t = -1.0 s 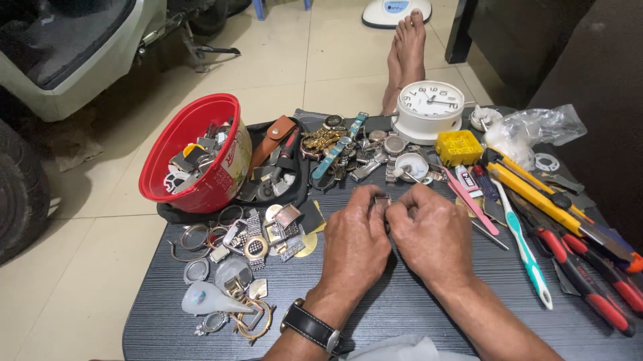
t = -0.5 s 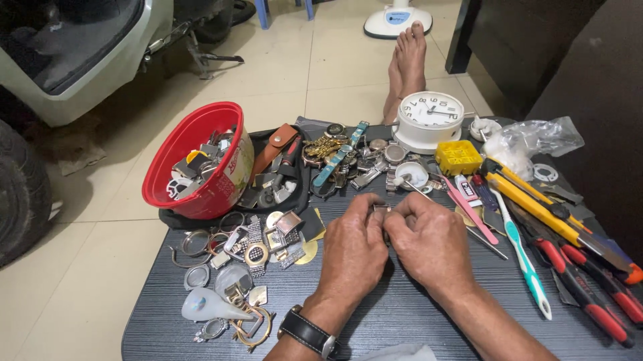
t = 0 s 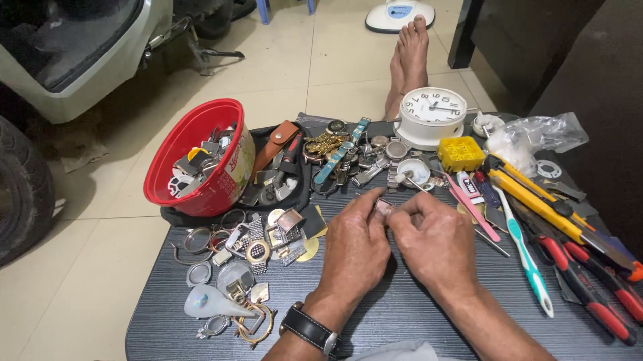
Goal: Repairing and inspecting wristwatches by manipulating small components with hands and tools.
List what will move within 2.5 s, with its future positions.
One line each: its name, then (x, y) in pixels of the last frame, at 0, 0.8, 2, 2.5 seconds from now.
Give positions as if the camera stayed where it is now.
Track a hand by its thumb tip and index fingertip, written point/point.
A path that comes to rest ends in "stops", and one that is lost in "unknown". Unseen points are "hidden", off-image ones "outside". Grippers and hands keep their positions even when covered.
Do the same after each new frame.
left hand: (379, 216)/(382, 192) (376, 210)/(383, 197) (367, 200)/(363, 195) (380, 211)/(387, 203)
right hand: (396, 215)/(402, 226) (396, 224)/(395, 227) (393, 212)/(394, 202) (398, 204)/(399, 193)

